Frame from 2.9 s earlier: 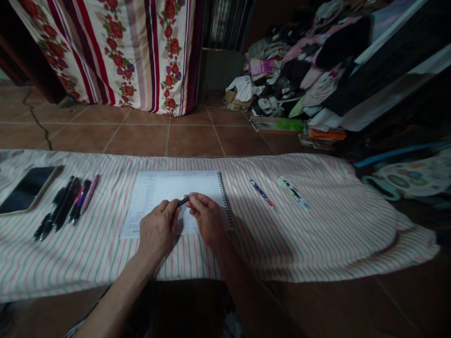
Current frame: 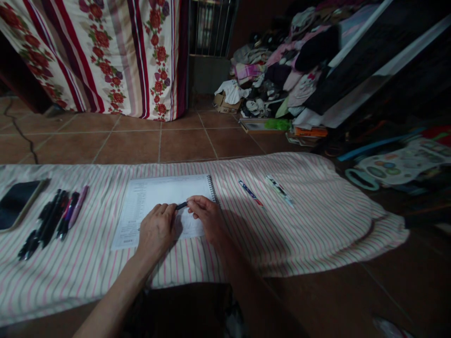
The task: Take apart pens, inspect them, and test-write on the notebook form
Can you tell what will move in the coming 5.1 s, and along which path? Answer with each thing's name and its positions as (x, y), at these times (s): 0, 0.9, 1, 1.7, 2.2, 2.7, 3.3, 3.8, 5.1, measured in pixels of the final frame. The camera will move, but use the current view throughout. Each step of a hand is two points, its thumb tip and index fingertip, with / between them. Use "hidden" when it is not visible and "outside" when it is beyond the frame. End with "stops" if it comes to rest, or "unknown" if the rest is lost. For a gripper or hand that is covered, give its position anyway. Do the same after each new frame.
black pen barrel: (175, 207) (177, 208) (176, 208) (176, 209) (175, 208) (174, 210) (173, 213) (171, 216) (169, 218)
black pen grip sleeve: (182, 206) (183, 206) (183, 206) (182, 206) (181, 206) (181, 207) (181, 207) (178, 209) (174, 213)

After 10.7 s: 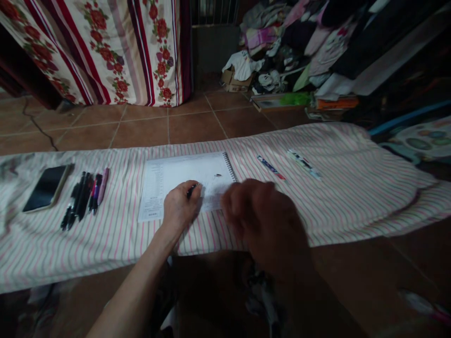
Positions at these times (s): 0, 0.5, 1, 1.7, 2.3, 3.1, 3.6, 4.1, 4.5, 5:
thin ink refill: hidden hidden (211, 176) (213, 175) (218, 173) (229, 167) (238, 164) (228, 167) (221, 174) (223, 174)
right hand: (229, 187)/(212, 195) (211, 182)/(210, 179) (205, 187)/(204, 185) (207, 186)/(205, 188) (210, 182)/(209, 185) (230, 173)/(228, 176) (239, 169)/(237, 173) (225, 175)/(226, 180) (222, 182)/(223, 186) (224, 180)/(223, 185)

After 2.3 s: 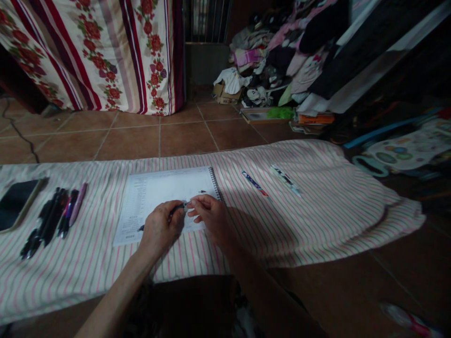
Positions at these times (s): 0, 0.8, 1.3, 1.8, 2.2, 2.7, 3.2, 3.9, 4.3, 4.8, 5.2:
thin ink refill: (187, 204) (196, 199) (206, 194) (196, 197) (194, 200) (194, 200) (186, 201) stops
black pen grip sleeve: (176, 207) (174, 207) (173, 207) (174, 206) (176, 206) (178, 206) (178, 206) (181, 206) (182, 208) stops
right hand: (191, 200)/(190, 203) (210, 191)/(210, 194) (221, 187)/(219, 191) (206, 193)/(208, 197) (204, 199)/(206, 203) (207, 197)/(206, 202) (208, 195)/(205, 198) (190, 210)/(186, 205) (191, 210)/(187, 206) (192, 208)/(189, 206) (193, 204)/(193, 203)

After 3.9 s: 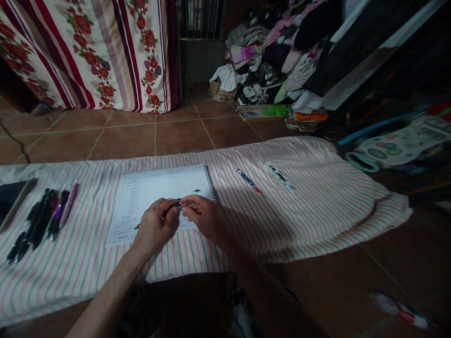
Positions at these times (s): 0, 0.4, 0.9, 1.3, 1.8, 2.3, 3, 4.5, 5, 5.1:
black pen barrel: (166, 212) (166, 213) (167, 212) (168, 212) (169, 213) (170, 213) (175, 210) (174, 209) (172, 214) (170, 214)
black pen grip sleeve: (174, 205) (175, 206) (176, 206) (179, 205) (181, 204) (182, 205) (188, 197) stops
left hand: (176, 207)/(180, 204) (178, 209)/(179, 204) (177, 209)/(180, 205) (179, 212)/(180, 201) (180, 212)/(180, 207) (179, 210)/(183, 208) (180, 209)/(184, 203) (179, 209)/(182, 202) (183, 208)/(186, 212) (183, 208)/(186, 213)
right hand: (184, 208)/(180, 204) (184, 208)/(181, 204) (185, 206)/(182, 204) (186, 202)/(187, 201) (187, 198)/(190, 196) (187, 199)/(189, 197) (183, 196)/(191, 208) (179, 197)/(187, 208) (184, 197)/(187, 206) (184, 196)/(182, 202)

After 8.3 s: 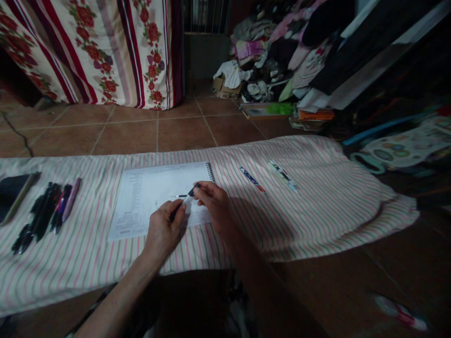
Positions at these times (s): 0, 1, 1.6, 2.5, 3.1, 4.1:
black pen barrel: (175, 212) (172, 210) (172, 209) (172, 208) (175, 207) (173, 192)
black pen grip sleeve: (194, 190) (208, 186) (210, 192) (206, 194) hidden hidden
left hand: (185, 206)/(187, 205) (178, 208)/(179, 203) (179, 206)/(180, 200) (179, 203)/(180, 199) (181, 204)/(185, 196) (174, 196)/(174, 190)
right hand: (193, 188)/(194, 186) (209, 187)/(210, 180) (213, 197)/(206, 188) (211, 191)/(208, 187) (190, 190)/(187, 187) (198, 177)/(198, 177)

